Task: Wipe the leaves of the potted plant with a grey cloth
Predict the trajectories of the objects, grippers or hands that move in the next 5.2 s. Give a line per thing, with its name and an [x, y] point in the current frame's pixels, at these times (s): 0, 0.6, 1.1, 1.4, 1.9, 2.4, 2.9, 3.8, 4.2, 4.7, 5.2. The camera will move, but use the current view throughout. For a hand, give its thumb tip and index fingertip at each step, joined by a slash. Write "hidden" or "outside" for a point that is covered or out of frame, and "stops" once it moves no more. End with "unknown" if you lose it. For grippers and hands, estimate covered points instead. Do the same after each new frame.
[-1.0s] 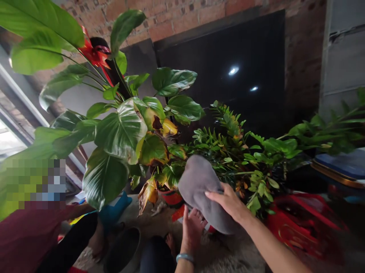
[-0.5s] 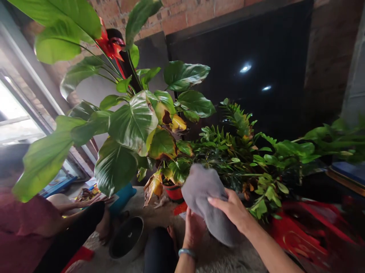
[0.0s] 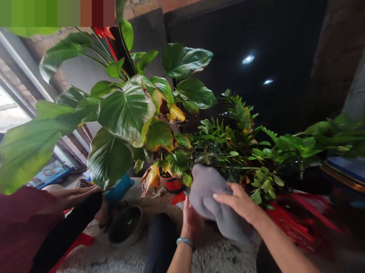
grey cloth: [216, 200] [237, 169] [240, 192] [221, 199] [237, 161] [237, 173] [224, 197] [206, 203] [206, 172] [221, 171] [238, 193]
left hand: [190, 194]/[201, 193] [191, 193]/[195, 193] [192, 182]/[191, 183] [194, 187]/[195, 186] [196, 189]/[198, 185] [198, 191]/[200, 188] [193, 191]/[199, 187] [187, 192]/[200, 189] [188, 192]/[202, 190] [189, 191]/[200, 188] [190, 192]/[199, 187]
right hand: [215, 197]/[211, 192] [238, 173]/[239, 172] [244, 182]/[237, 184] [225, 186]/[223, 190] [237, 166]/[237, 163] [237, 171]/[234, 169] [224, 189]/[222, 188] [206, 198]/[204, 195] [211, 181]/[210, 179] [225, 176]/[224, 174] [242, 182]/[237, 182]

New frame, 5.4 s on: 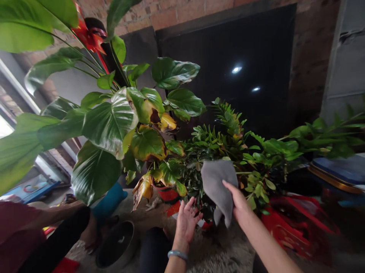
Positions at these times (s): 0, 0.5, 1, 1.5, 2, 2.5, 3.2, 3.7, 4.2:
grey cloth: [219, 187] [223, 169] [227, 171] [193, 180] [182, 198] [204, 200] [216, 173] [228, 194] [218, 214]
right hand: [222, 182]/[220, 183] [225, 170]/[226, 171] [227, 173]/[229, 171] [196, 182]/[197, 180] [190, 199]/[187, 195] [206, 200]/[204, 196] [221, 178]/[219, 178] [230, 184]/[226, 186] [219, 195]/[215, 194]

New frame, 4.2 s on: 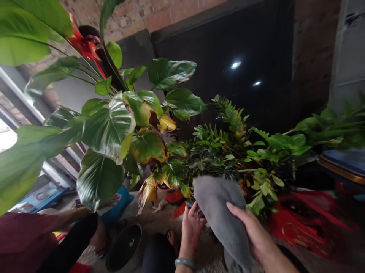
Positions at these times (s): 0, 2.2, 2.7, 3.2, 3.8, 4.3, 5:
grey cloth: [224, 216] [200, 179] [199, 167] [200, 173] [202, 177] [202, 196] [201, 225]
left hand: [188, 205]/[198, 200] [205, 184]/[202, 179] [204, 174]/[203, 174] [203, 173]/[202, 170] [204, 173]/[201, 173] unknown
right hand: [224, 196]/[220, 195] [235, 185]/[229, 182] [246, 185]/[232, 188] [248, 185]/[232, 190] [249, 187]/[233, 189] [251, 186]/[234, 190] [251, 188]/[235, 191]

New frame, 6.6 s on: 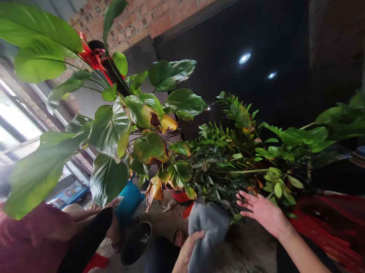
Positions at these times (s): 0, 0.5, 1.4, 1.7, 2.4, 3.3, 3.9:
grey cloth: [206, 231] [204, 218] [206, 168] [232, 219] [210, 174] [225, 223] [221, 228]
left hand: [203, 227]/[204, 231] [202, 214]/[205, 220] [204, 170]/[207, 170] [227, 214]/[228, 208] [211, 176]/[211, 174] [221, 221]/[219, 212] [215, 230]/[214, 217]
right hand: [256, 192]/[240, 192] [258, 189]/[240, 192] [264, 188]/[243, 189] [263, 187]/[245, 191] [262, 187]/[244, 189] [256, 189]/[241, 193] [258, 190]/[242, 193]

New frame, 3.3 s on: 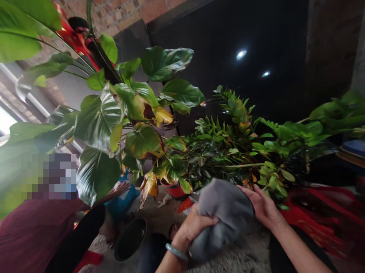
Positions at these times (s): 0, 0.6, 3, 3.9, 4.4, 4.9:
grey cloth: [221, 218] [217, 222] hidden hidden [203, 219] [204, 213]
left hand: [217, 216]/[215, 206] [211, 225]/[210, 212] unknown

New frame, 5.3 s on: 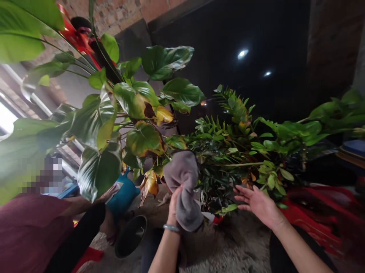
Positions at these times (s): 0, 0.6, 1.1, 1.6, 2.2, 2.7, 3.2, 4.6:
grey cloth: [185, 186] [202, 187] [208, 167] [216, 163] [213, 171] [215, 173] [201, 172] [205, 224]
left hand: [188, 186]/[186, 190] [200, 187]/[200, 192] [208, 172]/[206, 174] [215, 169]/[215, 167] [213, 175]/[211, 172] [215, 180]/[213, 172] [202, 180]/[202, 173] [201, 217]/[202, 221]

